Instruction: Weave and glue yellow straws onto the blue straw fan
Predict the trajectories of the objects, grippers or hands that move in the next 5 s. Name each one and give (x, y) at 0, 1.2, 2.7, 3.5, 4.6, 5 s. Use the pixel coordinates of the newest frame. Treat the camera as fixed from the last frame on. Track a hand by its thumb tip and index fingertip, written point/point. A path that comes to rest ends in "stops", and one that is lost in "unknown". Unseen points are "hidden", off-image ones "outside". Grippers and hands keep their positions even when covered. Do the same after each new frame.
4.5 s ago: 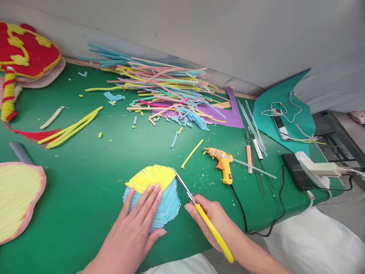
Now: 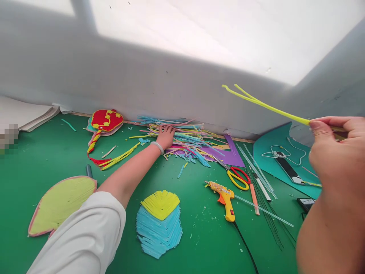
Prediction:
long yellow straw: (285, 115) (160, 196) (183, 205) (183, 210) (189, 205) (188, 206)
long yellow straw: (282, 112) (186, 170) stops
right hand: (315, 125)/(310, 114) (187, 192)/(184, 193) (173, 204)/(169, 200) (172, 205)/(170, 208) (177, 202)/(172, 205) (175, 205)/(168, 210)

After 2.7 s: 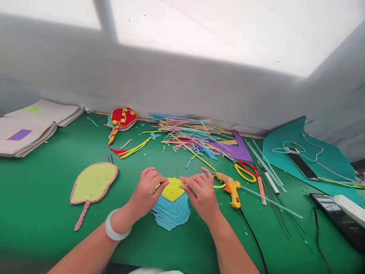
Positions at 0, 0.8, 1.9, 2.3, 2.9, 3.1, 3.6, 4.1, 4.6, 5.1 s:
long yellow straw: (191, 185) (191, 189) (196, 184) (195, 186) (210, 182) (199, 182) (195, 182) (195, 187) (195, 188) (192, 189)
left hand: (166, 181)/(168, 184) (170, 187)/(167, 194) (169, 185)/(169, 171) (166, 186)/(173, 188) (156, 174)/(157, 175) (165, 182)/(166, 178) (166, 182)/(167, 184) (171, 187)/(170, 185) (172, 189)/(172, 186) (168, 185)/(170, 188)
right hand: (183, 183)/(179, 180) (181, 184)/(179, 187) (186, 182)/(181, 184) (184, 184)/(178, 188) (200, 176)/(196, 178) (193, 180)/(188, 182) (190, 181)/(186, 179) (183, 185)/(178, 187) (184, 184)/(179, 187) (180, 186)/(175, 188)

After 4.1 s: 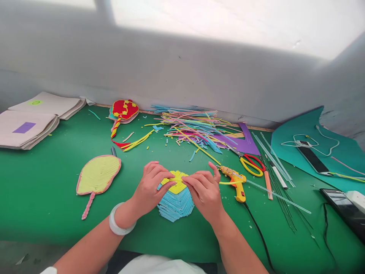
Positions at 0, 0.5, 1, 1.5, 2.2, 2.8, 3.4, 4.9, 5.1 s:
long yellow straw: (200, 181) (200, 182) (196, 183) (204, 179) (195, 180) (195, 208) (192, 212) (191, 197) (190, 197)
left hand: (174, 180)/(174, 178) (175, 183)/(176, 180) (171, 178)/(173, 181) (166, 175)/(169, 178) (164, 176)/(171, 176) (169, 212)/(176, 204) (169, 209)/(172, 195) stops
right hand: (187, 179)/(182, 181) (188, 178)/(183, 181) (183, 180)/(178, 181) (191, 176)/(186, 178) (193, 177)/(189, 177) (191, 203)/(189, 205) (185, 205)/(184, 209) (189, 194)/(186, 197) (186, 195)/(183, 196)

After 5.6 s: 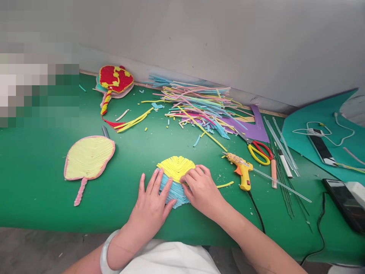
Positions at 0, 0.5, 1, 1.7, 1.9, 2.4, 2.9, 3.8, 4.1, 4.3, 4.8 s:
long yellow straw: (193, 185) (192, 184) (190, 177) stops
right hand: (184, 182)/(183, 184) (183, 181)/(181, 185) (182, 179)/(183, 185) (188, 175)/(187, 177) (196, 172)/(195, 171) (200, 166)/(199, 168) (201, 166)/(196, 169) (199, 167)/(195, 170) (199, 168)/(196, 169) (200, 168)/(197, 167) (203, 166)/(199, 166)

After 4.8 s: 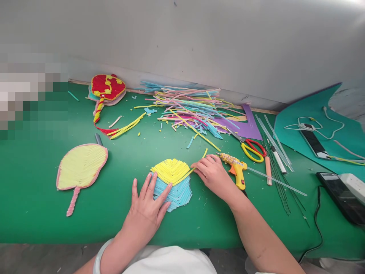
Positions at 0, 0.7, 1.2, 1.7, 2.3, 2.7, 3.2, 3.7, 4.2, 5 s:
long yellow straw: (183, 177) (183, 179) (183, 182) (184, 183) (187, 195) (178, 201) (168, 195) (165, 197) (165, 196) (168, 197)
yellow hot glue gun: (236, 167) (238, 170) (249, 172) (251, 187) (202, 193) (189, 189) (170, 187) (169, 187) (171, 188) (176, 192)
left hand: (168, 200)/(172, 186) (165, 199)/(171, 185) (171, 202)/(172, 186) (175, 205)/(174, 191) (176, 210)/(175, 197) (177, 214)/(174, 197) (170, 214)/(172, 201) (163, 209)/(167, 206) stops
right hand: (196, 168)/(192, 168) (236, 177)/(242, 181) (244, 180)/(247, 180) (253, 195)/(240, 190) (195, 202)/(194, 192) (184, 201)/(185, 190) (168, 196)/(169, 185) (166, 195)/(167, 185) (169, 197)/(170, 187) (172, 201)/(173, 190)

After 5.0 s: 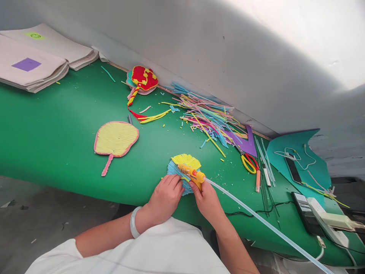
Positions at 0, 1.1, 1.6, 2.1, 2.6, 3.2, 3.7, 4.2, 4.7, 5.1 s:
long yellow straw: (186, 179) (187, 180) (188, 181) (189, 182) (190, 183) (192, 184) stops
yellow hot glue gun: (195, 176) (196, 178) (198, 182) (201, 184) (202, 186) (204, 187) (207, 189) (209, 188) stops
right hand: (191, 181)/(189, 176) (193, 185)/(192, 180) (195, 188)/(194, 182) (197, 190)/(196, 184) (199, 192)/(198, 185) (201, 194)/(199, 187) (204, 195)/(201, 189) (205, 195)/(203, 193) (207, 194)/(205, 195) (208, 193)/(206, 194)

